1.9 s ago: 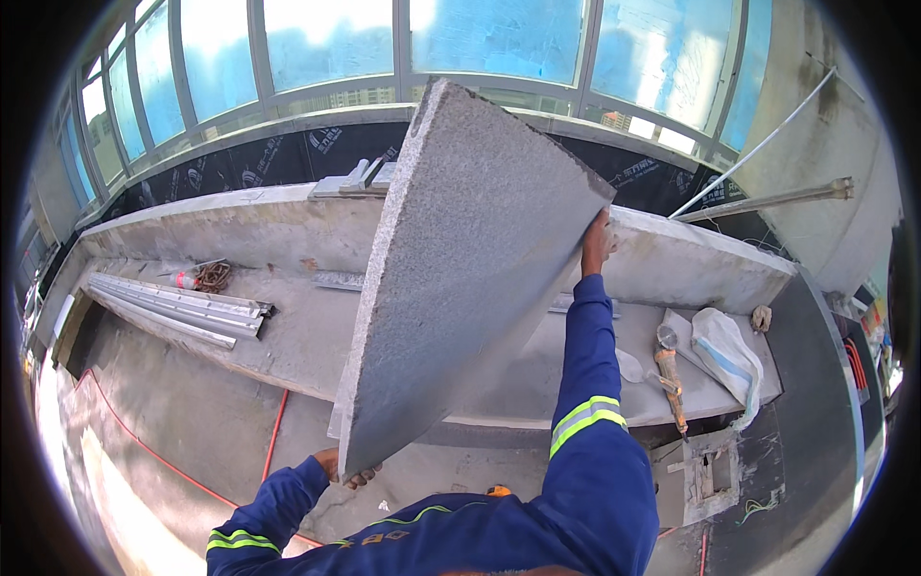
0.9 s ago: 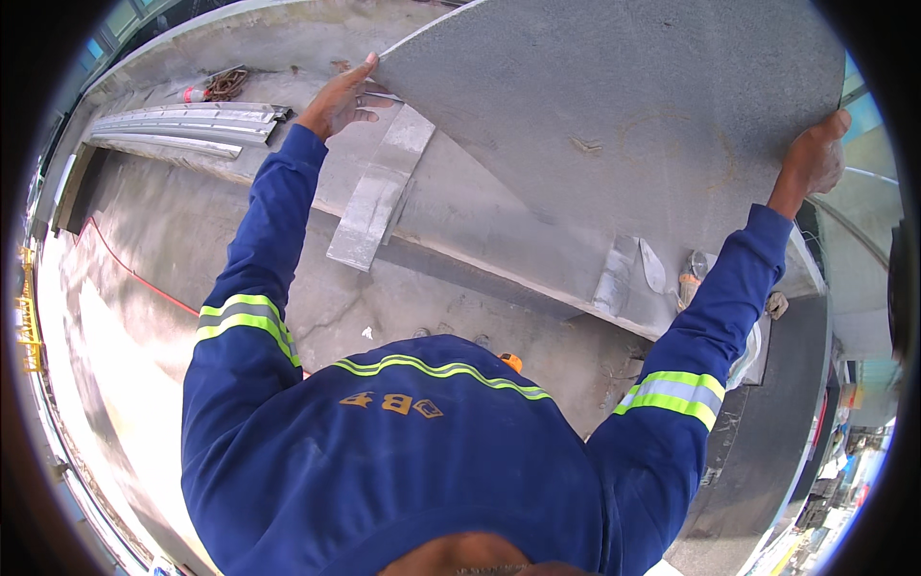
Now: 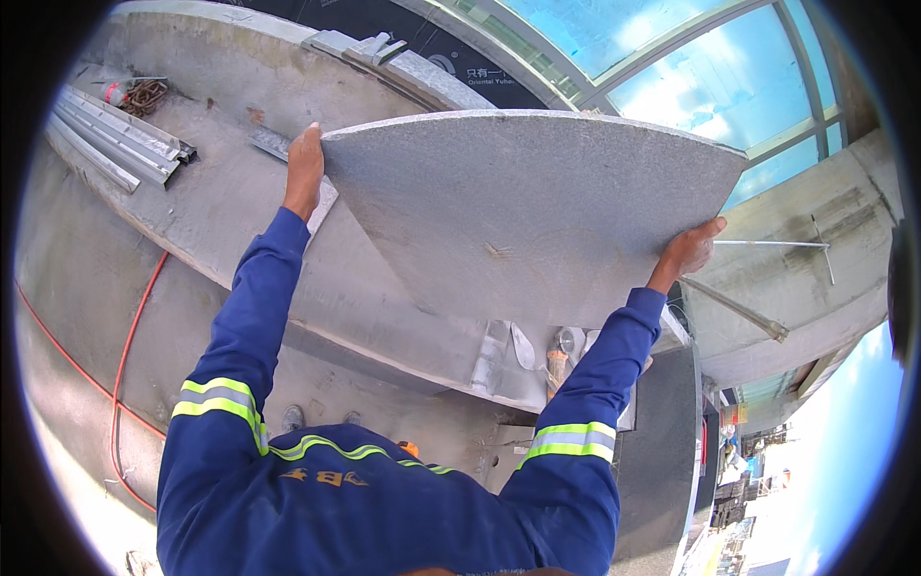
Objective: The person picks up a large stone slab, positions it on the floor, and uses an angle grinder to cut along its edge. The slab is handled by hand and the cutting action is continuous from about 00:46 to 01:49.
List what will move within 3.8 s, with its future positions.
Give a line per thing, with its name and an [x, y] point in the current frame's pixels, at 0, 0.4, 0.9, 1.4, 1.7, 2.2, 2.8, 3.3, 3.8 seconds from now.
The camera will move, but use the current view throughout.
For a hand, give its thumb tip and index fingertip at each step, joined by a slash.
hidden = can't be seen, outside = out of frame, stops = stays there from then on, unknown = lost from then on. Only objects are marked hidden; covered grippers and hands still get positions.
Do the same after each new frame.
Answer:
large gray stone slab: [518, 230] [520, 230] [528, 242] [488, 229] [457, 240] [413, 216] [450, 198] [377, 311] [345, 370]
left hand: [312, 127]/[323, 144] [451, 59]/[437, 37] [728, 142]/[665, 84] [652, 13]/[586, 5] outside [142, 55]/[165, 35] [122, 94]/[136, 69] [89, 394]/[126, 329] [155, 434]/[170, 392]
right hand: [722, 220]/[697, 222] [712, 198]/[687, 198] [706, 218]/[683, 208] [623, 354]/[610, 337] [629, 337]/[625, 312] [609, 309]/[566, 303] [602, 248]/[595, 229] [588, 332]/[557, 328] [507, 390]/[490, 371]

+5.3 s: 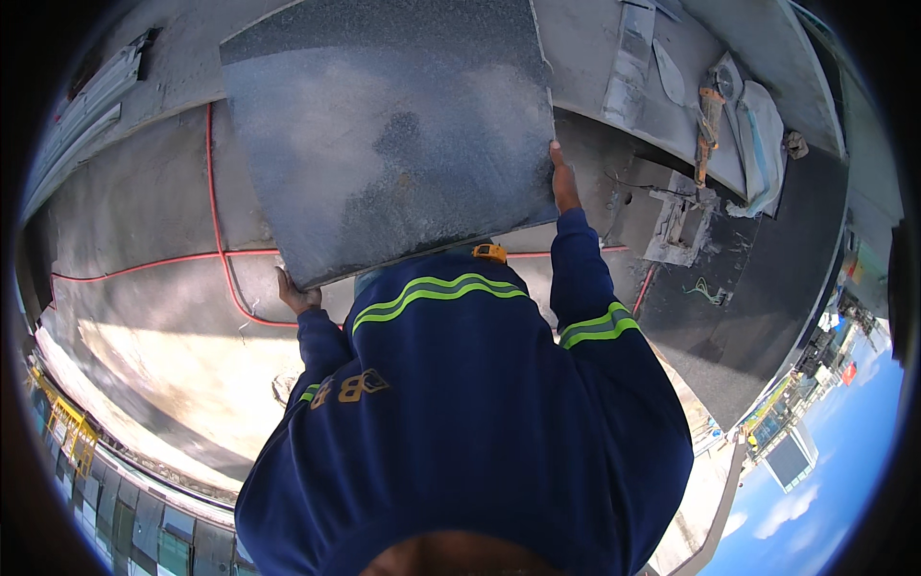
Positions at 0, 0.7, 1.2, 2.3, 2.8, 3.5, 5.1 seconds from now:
large gray stone slab: [396, 137] [389, 116] [426, 99] [446, 69] [460, 54] [452, 52] [477, 81]
left hand: [273, 271]/[289, 254] [271, 266]/[285, 253] [268, 246]/[282, 232] [283, 191]/[292, 175] [286, 194]/[295, 179] [280, 185]/[286, 170] [303, 158]/[326, 154]
right hand: [552, 147]/[547, 157] [539, 116]/[534, 135] [568, 123]/[556, 138] [589, 126]/[575, 136] [585, 128]/[582, 142] [583, 160]/[567, 168] [512, 186]/[502, 175]

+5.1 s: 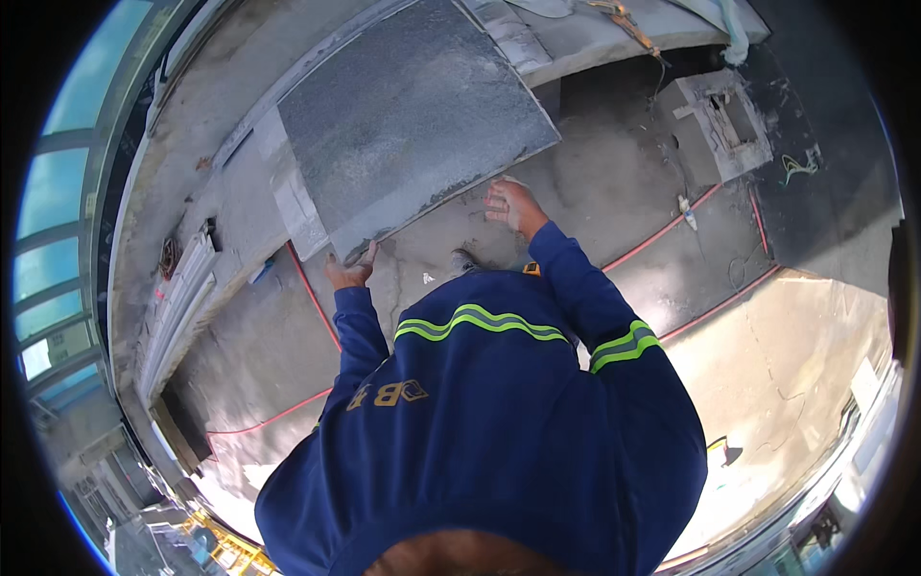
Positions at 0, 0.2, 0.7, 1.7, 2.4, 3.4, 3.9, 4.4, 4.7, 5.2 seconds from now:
left hand: [337, 247]/[359, 241] [346, 273]/[350, 268] [379, 215]/[388, 212] [524, 379]/[530, 374] [540, 339]/[546, 335] [613, 316]/[622, 309] [581, 359]/[589, 355] [566, 371]/[574, 370] [564, 371]/[571, 371] [568, 352]/[572, 350]
right hand: [498, 180]/[496, 180] [632, 175]/[632, 180] [673, 143]/[672, 148] [373, 210]/[373, 203] [342, 199]/[338, 193] [349, 244]/[342, 245] [346, 247]/[343, 243] [352, 249]/[350, 247] [378, 235]/[379, 230] [387, 226]/[382, 223]

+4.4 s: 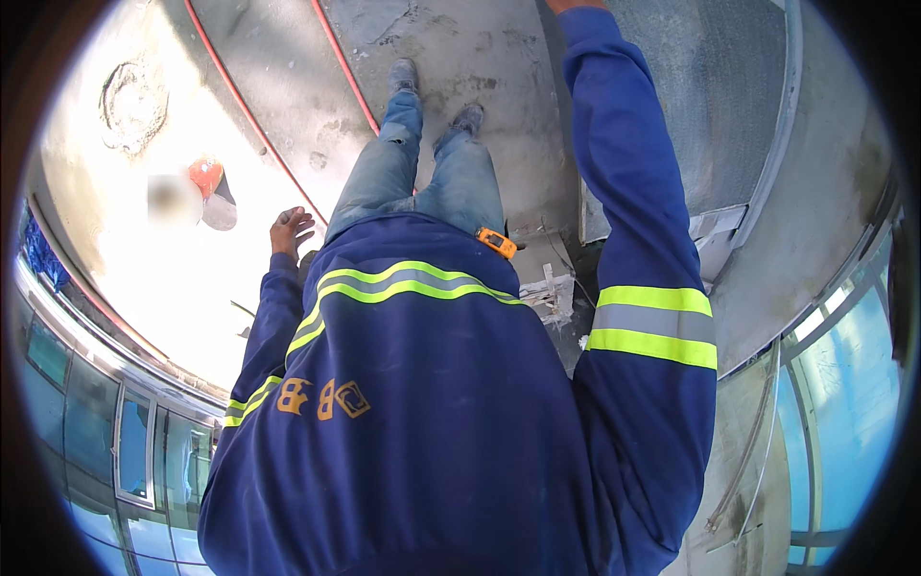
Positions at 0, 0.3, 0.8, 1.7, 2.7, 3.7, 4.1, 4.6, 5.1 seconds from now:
left hand: [301, 207]/[302, 209] [300, 202]/[299, 203] [321, 196]/[323, 194] [374, 166]/[371, 163] [589, 218]/[592, 211] [346, 200]/[339, 200] [348, 176]/[344, 172] [328, 153]/[324, 147] [341, 110]/[337, 105]
right hand: outside outside [568, 20]/[575, 16] [587, 261]/[591, 257] [577, 239]/[581, 228] [573, 216]/[577, 220] [575, 225]/[584, 227] [569, 211]/[575, 215] [570, 220]/[578, 223]

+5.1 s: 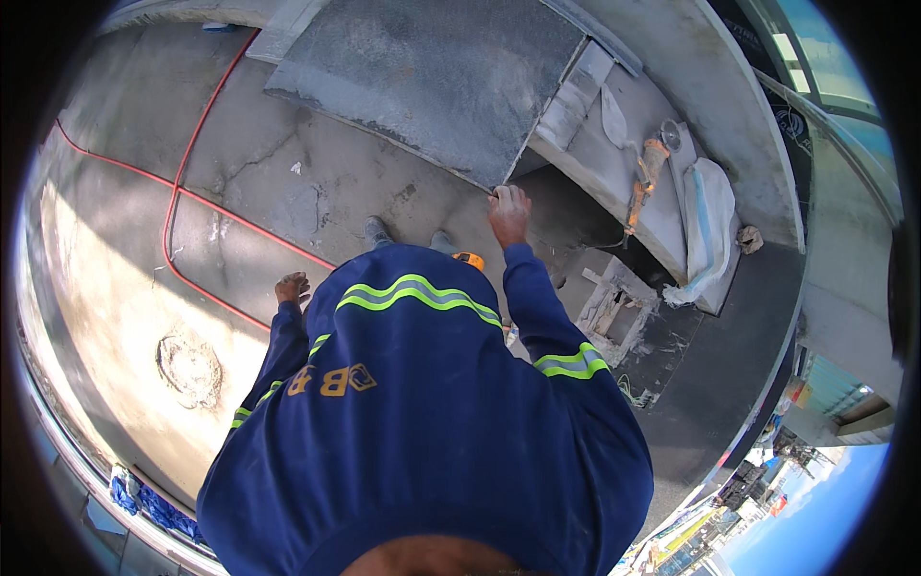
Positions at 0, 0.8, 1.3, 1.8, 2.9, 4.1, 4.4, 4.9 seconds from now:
left hand: [304, 271]/[303, 271] [309, 276]/[307, 274] [315, 269]/[315, 271] [319, 273]/[319, 275] [309, 159]/[329, 159] [520, 215]/[513, 227] [438, 214]/[425, 216] [370, 381]/[382, 384]
right hand: [490, 198]/[496, 193] [486, 192]/[489, 189] [484, 186]/[489, 181] [479, 185]/[483, 183] [536, 165]/[549, 157] [624, 165]/[637, 155] [605, 150]/[610, 152] [624, 168]/[643, 172]

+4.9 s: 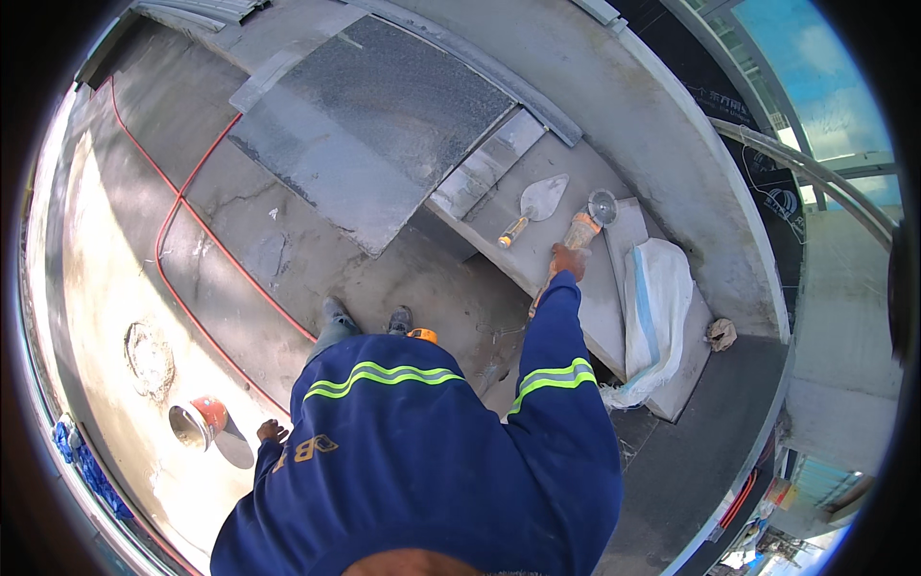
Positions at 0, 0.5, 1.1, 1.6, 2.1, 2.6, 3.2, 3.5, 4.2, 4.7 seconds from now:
orange angle grinder: [576, 242] [501, 259] [228, 209] [221, 167] [231, 164] stops
left hand: [268, 412]/[280, 420] [342, 270]/[349, 272] [228, 190]/[240, 190] [228, 156]/[240, 155] [234, 152]/[251, 146] stops
right hand: [556, 247]/[581, 252] [498, 262]/[507, 249] [269, 249]/[282, 206] [260, 197]/[270, 183] [268, 194]/[277, 180] stops

